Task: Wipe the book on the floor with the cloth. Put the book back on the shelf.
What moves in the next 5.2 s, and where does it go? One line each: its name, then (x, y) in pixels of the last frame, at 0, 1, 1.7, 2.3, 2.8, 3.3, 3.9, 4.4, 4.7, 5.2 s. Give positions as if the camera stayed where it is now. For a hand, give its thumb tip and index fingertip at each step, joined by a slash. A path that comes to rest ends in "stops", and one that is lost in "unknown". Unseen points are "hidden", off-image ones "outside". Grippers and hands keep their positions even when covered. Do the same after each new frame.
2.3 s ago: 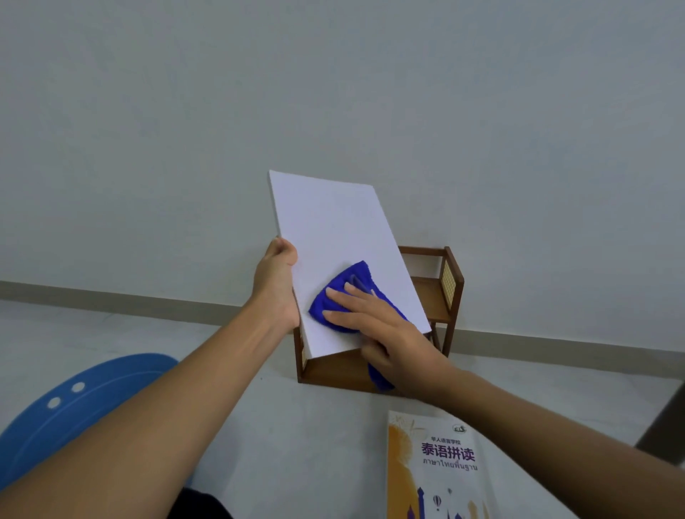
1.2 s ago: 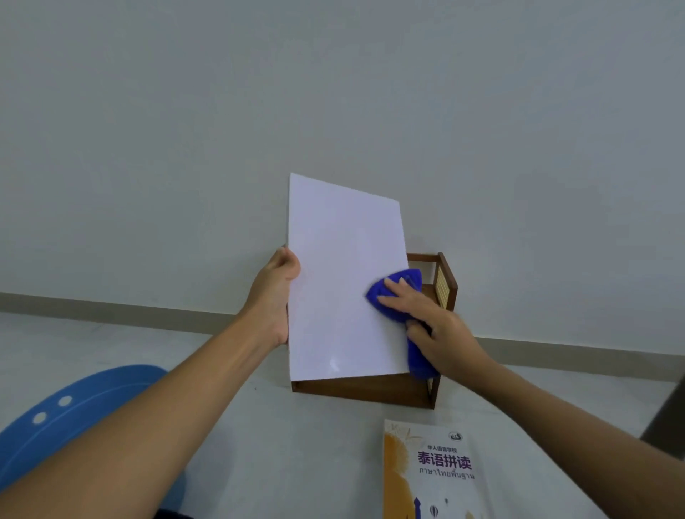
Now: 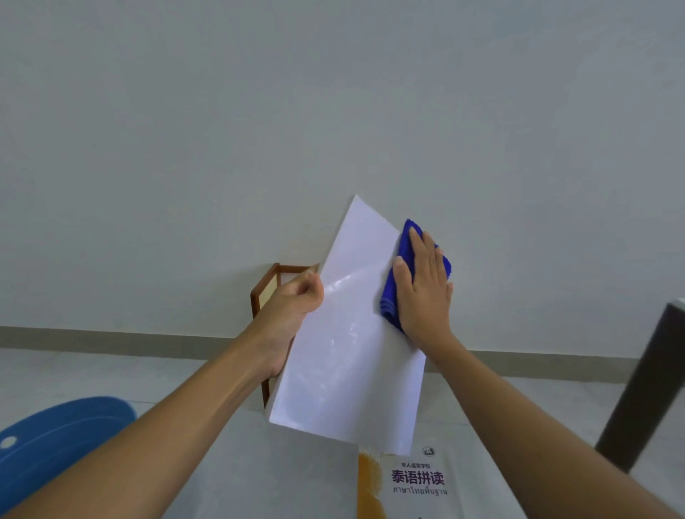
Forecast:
teal and red Thailand book: (353, 332) (331, 352) (376, 382) (418, 440) (421, 505) (415, 512) (409, 514) stops
blue cloth: (409, 273) (377, 336) (441, 369) (492, 427) (469, 481) (460, 485) (374, 446) (305, 488) (320, 478) (320, 478)
left hand: (328, 275)/(335, 291) (352, 335)/(354, 316) (337, 357)/(321, 346) (370, 433)/(361, 441) (376, 503)/(364, 518) (373, 508)/outside (316, 497)/(316, 507) (266, 485)/(269, 490) (301, 472)/(308, 477) (377, 487)/(370, 490)
right hand: (405, 262)/(417, 231) (371, 288)/(361, 300) (406, 298)/(397, 312) (440, 362)/(439, 377) (432, 431)/(438, 443) (429, 438)/(435, 453) (376, 437)/(372, 413) (315, 488)/(314, 455) (372, 431)/(368, 425) (433, 477)/(453, 470)

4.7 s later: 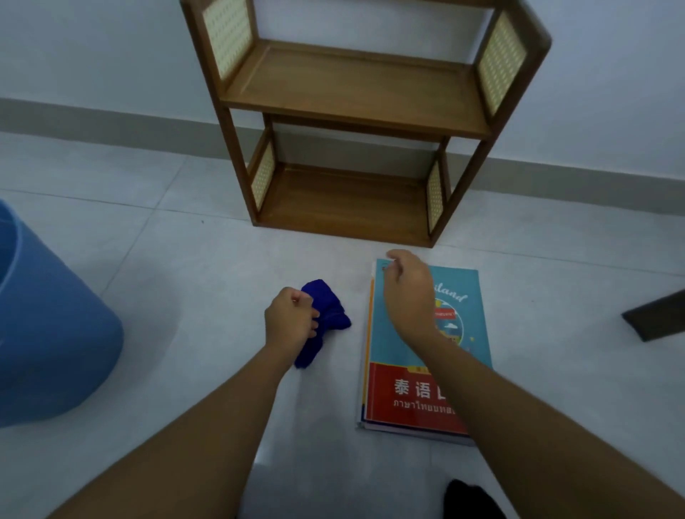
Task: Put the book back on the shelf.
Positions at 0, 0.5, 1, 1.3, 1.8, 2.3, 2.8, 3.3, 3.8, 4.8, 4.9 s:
teal and red Thailand book: (426, 345) (426, 345) (432, 346) (432, 347) (444, 349) (486, 327) (467, 330) (461, 326) (455, 313) outside outside
white and yellow Thai textbook: (369, 340) hidden hidden hidden (379, 360) (404, 327) (488, 259) (483, 254) (478, 240) hidden hidden
left hand: (300, 298)/(308, 302) (393, 316)/(382, 315) (394, 317)/(383, 311) (396, 317)/(382, 308) (420, 301)/(407, 299) (449, 278)/(442, 258) (410, 297)/(408, 253) (427, 306)/(406, 264) (406, 301)/(395, 267) outside outside/(290, 41)
right hand: (397, 260)/(392, 251) (463, 311)/(485, 302) (460, 310)/(465, 310) (462, 312)/(467, 311) (473, 307)/(473, 310) (541, 284)/(515, 260) (521, 340)/(509, 276) (500, 342)/(488, 290) (490, 318)/(494, 277) outside outside

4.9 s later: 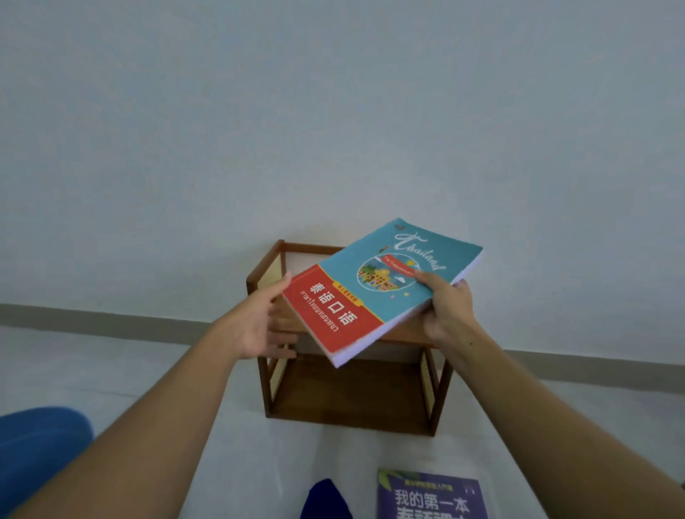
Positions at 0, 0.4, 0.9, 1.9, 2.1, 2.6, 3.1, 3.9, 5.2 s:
teal and red Thailand book: (377, 287) (364, 283) (356, 290) (356, 299) stops
purple Thai Made Easy book: (430, 502) (430, 502) (430, 502) (430, 502) (430, 502) (430, 502) outside (450, 497) (396, 503)
left hand: (306, 278)/(311, 311) (312, 287)/(308, 292) (304, 294)/(299, 299) (342, 348)/(352, 343) (363, 423)/(375, 422) outside outside (404, 515)/(394, 484) (366, 472)/(364, 485)
right hand: (407, 278)/(422, 266) (379, 289)/(404, 303) (373, 288)/(393, 306) (432, 317)/(432, 315) (463, 401)/(461, 399) outside outside (502, 511)/(491, 476) (434, 453)/(436, 448)

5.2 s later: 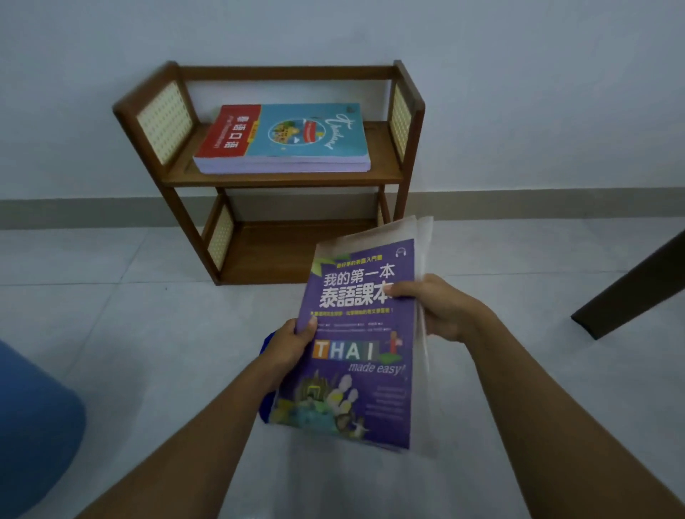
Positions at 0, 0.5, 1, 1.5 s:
purple Thai Made Easy book: (353, 337) (302, 264) (294, 227) (297, 236)
left hand: (314, 314)/(314, 326) (244, 268)/(212, 283) (248, 250)/(243, 253) (250, 260)/(248, 262)
right hand: (379, 287)/(385, 284) (318, 264)/(340, 260) (310, 238)/(327, 237) (310, 247)/(321, 253)

